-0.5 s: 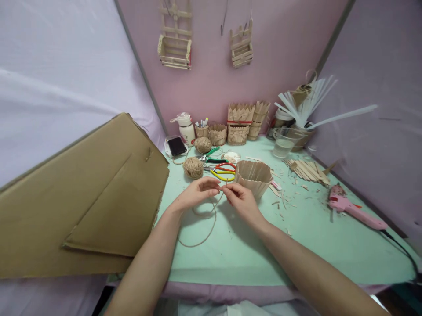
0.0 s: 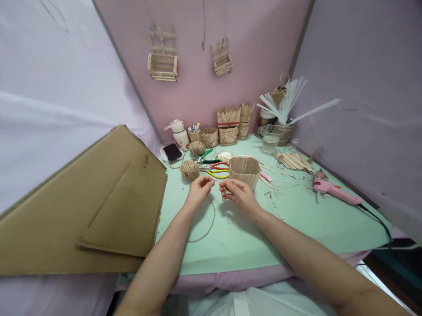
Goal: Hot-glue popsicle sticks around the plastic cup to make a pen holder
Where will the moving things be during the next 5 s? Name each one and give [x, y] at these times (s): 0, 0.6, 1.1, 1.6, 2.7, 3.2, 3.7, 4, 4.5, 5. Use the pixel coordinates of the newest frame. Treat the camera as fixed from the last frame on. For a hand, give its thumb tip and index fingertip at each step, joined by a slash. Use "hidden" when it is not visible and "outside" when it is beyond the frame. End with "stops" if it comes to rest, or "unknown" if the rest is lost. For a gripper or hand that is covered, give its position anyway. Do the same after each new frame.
left hand: [217, 180]/[213, 182] [224, 185]/[224, 187] [220, 183]/[219, 184] [216, 182]/[216, 183] [222, 183]/[219, 184] [222, 185]/[218, 187] [225, 190]/[220, 190] [221, 188]/[217, 190] [222, 186]/[219, 188] [222, 187]/[220, 185]

